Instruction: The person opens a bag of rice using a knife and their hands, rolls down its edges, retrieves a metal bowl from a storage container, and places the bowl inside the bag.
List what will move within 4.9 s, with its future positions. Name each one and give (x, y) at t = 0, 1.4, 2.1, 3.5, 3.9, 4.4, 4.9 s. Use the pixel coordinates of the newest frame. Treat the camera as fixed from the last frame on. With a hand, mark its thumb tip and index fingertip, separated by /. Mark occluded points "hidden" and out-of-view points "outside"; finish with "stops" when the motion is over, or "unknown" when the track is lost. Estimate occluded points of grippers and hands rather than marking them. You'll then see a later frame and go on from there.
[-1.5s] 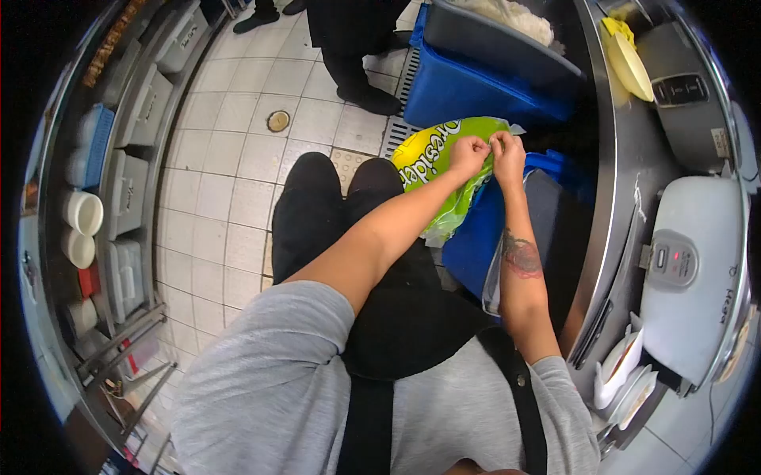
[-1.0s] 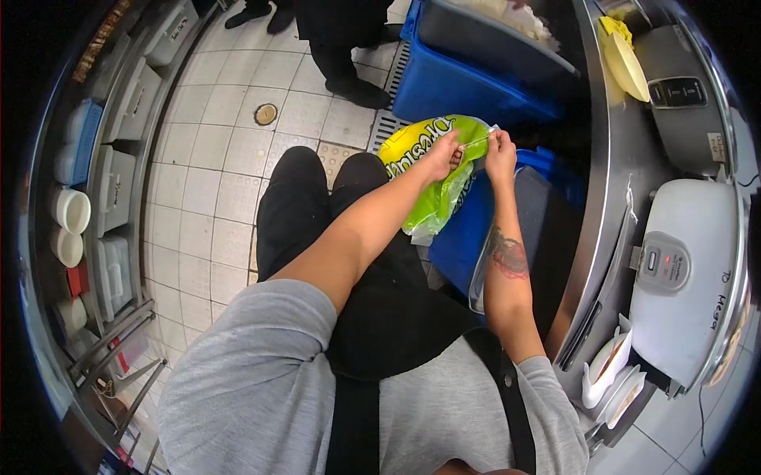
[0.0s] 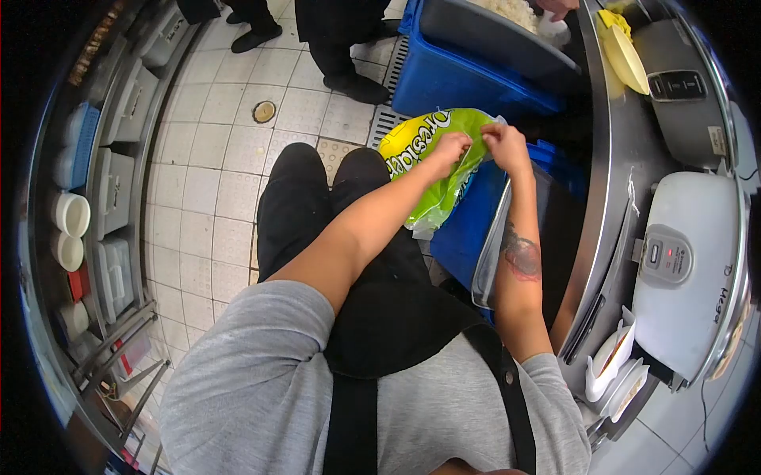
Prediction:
left hand: (471, 138)/(471, 143) (455, 137)/(444, 140) (448, 146)/(448, 153) (458, 139)/(460, 145) (457, 141)/(456, 146) (466, 143)/(465, 148) (470, 175)/(469, 163)
right hand: (485, 132)/(485, 124) (500, 125)/(503, 131) (483, 154)/(490, 153) (505, 143)/(506, 148) (473, 147)/(472, 149) (476, 151)/(468, 152) (490, 157)/(473, 151)

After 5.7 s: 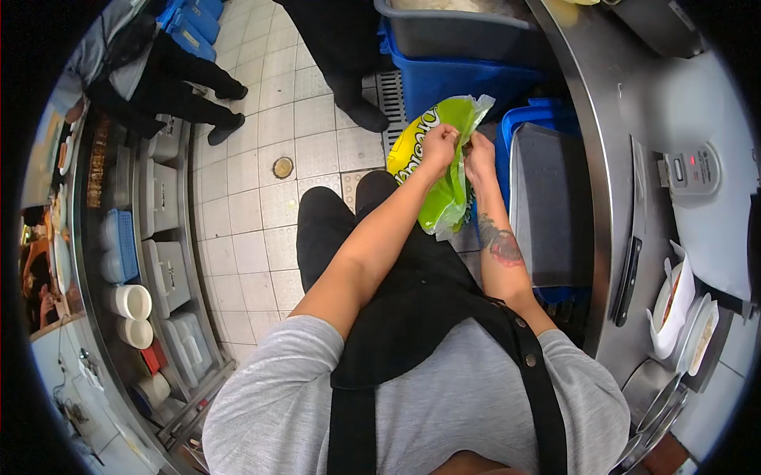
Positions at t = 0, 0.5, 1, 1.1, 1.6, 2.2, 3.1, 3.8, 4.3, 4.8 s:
green and yellow rice bag: (439, 160) (443, 162) (453, 166) (451, 168) (455, 169) (456, 171) (445, 157) (442, 162) (428, 166) (428, 166)
short piece of white string: hidden hidden hidden hidden hidden (514, 145) (496, 146) stops
left hand: (456, 134)/(459, 135) (451, 131)/(453, 133) (455, 130)/(453, 134) (454, 131)/(453, 135) (453, 130)/(456, 133) (457, 134)/(452, 133) (461, 138)/(460, 139) (436, 138)/(440, 140) unknown
right hand: (471, 132)/(462, 132) (487, 131)/(480, 134) (464, 134)/(466, 135) (467, 134)/(467, 135) (490, 136)/(484, 134) (558, 151)/(563, 143) (474, 145)/(473, 146) (522, 181)/(531, 159) unknown

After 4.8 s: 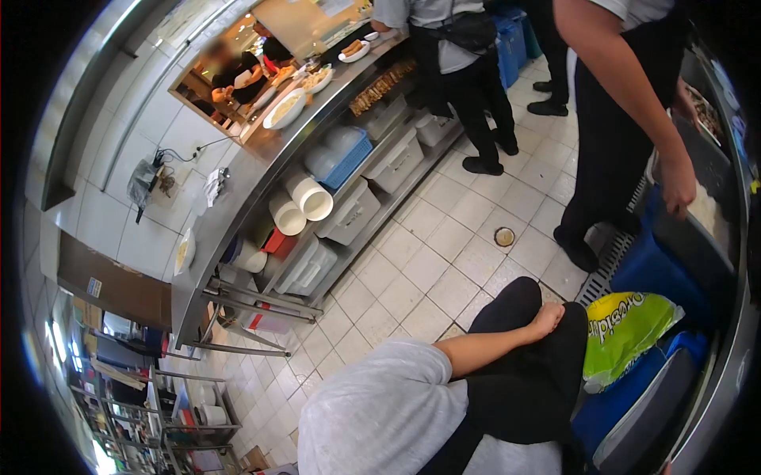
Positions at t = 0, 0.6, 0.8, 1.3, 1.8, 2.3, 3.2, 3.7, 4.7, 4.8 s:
black-handled kitchen knife: hidden (652, 400) (661, 380) (653, 391) (652, 390) (640, 388) (621, 379) (614, 375) (636, 387) (637, 383)
left hand: (559, 314)/(556, 319) (624, 347)/(616, 337) (636, 357)/(643, 336) (628, 353)/(636, 349) (622, 350)/(629, 346) (623, 345)/(628, 340) (617, 355)/(612, 349) (624, 350)/(616, 347) (617, 355)/(615, 353) (616, 355)/(615, 354)
right hand: (654, 463)/(669, 454) (646, 431)/(658, 417) (652, 418)/(663, 401) (650, 426)/(656, 407) (646, 425)/(654, 406) (637, 415)/(643, 404) (596, 410)/(612, 390) (607, 383)/(620, 370) (621, 417)/(633, 400) (621, 414)/(632, 398)

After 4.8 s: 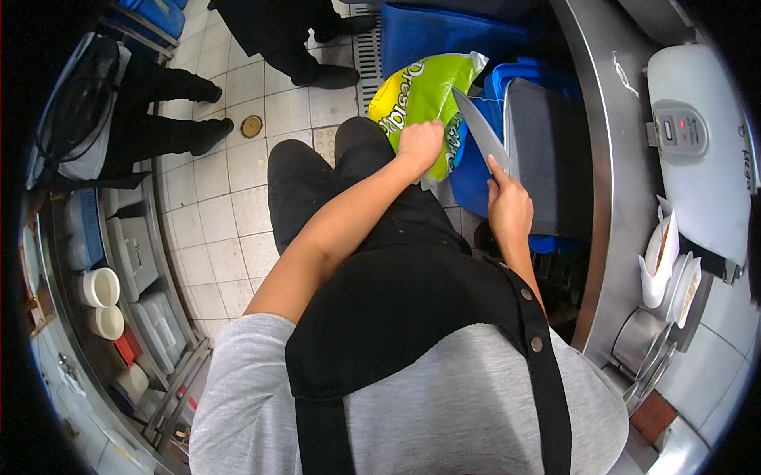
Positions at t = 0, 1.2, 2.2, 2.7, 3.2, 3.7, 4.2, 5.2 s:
green and yellow rice bag: (423, 108) (421, 109) (439, 108) (438, 107) (438, 108) (435, 109) (447, 112) (539, 123)
black-handled kitchen knife: (485, 140) (462, 130) (550, 150) (542, 153) (517, 141) (483, 136) (463, 121) (518, 146)
short piece of white string: (482, 97) hidden hidden (434, 119) (434, 107) (445, 92) (438, 88) (631, 78)
left hand: (434, 133)/(431, 133) (435, 132)/(433, 133) (455, 82)/(450, 83) (431, 82)/(435, 85) (440, 73)/(442, 77) (446, 86)/(438, 87) (442, 75)/(438, 77) (641, 79)/(646, 72)
right hand: (496, 184)/(493, 160) (468, 164)/(471, 144) (541, 181)/(553, 162) (534, 188)/(546, 169) (521, 166)/(518, 155) (493, 164)/(494, 159) (476, 143)/(480, 146) (521, 184)/(525, 178)

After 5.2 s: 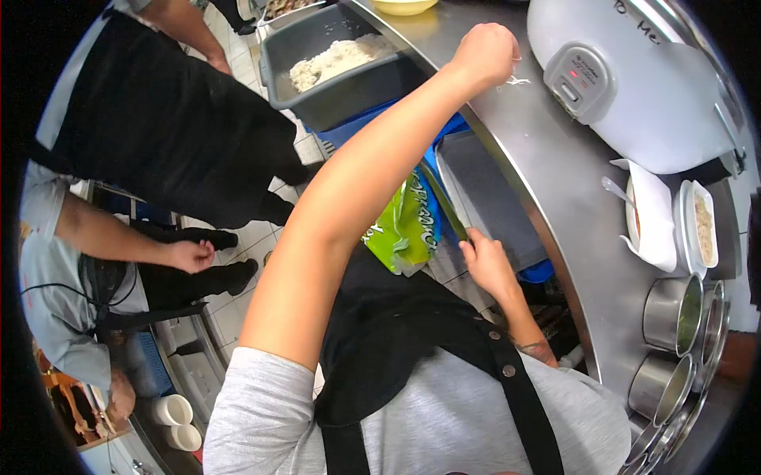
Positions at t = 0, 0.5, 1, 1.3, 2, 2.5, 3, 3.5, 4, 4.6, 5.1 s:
green and yellow rice bag: (402, 223) (402, 223) (382, 205) (378, 204) (363, 202) (370, 205) (376, 207) (377, 206) (380, 205) (381, 205) (386, 207)
black-handled kitchen knife: (448, 211) (458, 209) (403, 178) (396, 150) (392, 163) (392, 157) (389, 156) (392, 157) (394, 155) (398, 163) (394, 151)
short piece of white string: (515, 69) hidden hidden hidden (449, 35) stops
left hand: (510, 68)/(511, 56) (381, 140)/(363, 136) (381, 188)/(382, 191) (383, 188)/(383, 184) (394, 204)/(394, 200) (391, 186)/(390, 190) (366, 175)/(373, 175) (389, 189)/(385, 190) (369, 195)/(372, 200) (395, 197)/(392, 199) (386, 200)/(389, 194)
right hand: (465, 243)/(469, 234) (468, 242)/(471, 233) (409, 207)/(420, 202) (395, 184)/(407, 179) (398, 186)/(407, 183) (401, 187)/(406, 177) (401, 186)/(407, 176) (403, 185)/(407, 178) (405, 183)/(408, 176) (401, 184)/(402, 182) (395, 183)/(401, 176)

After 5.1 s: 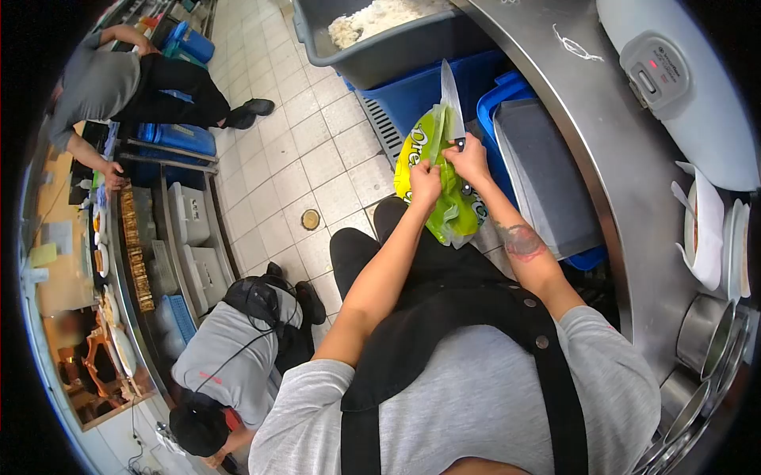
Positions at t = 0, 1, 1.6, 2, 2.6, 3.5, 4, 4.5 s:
black-handled kitchen knife: (454, 116) (516, 151) (555, 188) stops
left hand: (437, 166)/(441, 159) (447, 167)/(438, 166) (423, 168)/(428, 172) (422, 169)/(425, 174) (393, 181)/(393, 185) (435, 223)/(438, 214) (427, 208)/(432, 214) (377, 182)/(384, 186)
right hand: (448, 148)/(455, 142) (521, 174)/(524, 171) (526, 178)/(526, 154) (459, 171)/(456, 167) (540, 168)/(534, 172) (452, 209)/(456, 204) (482, 177)/(480, 185) (620, 203)/(607, 199)

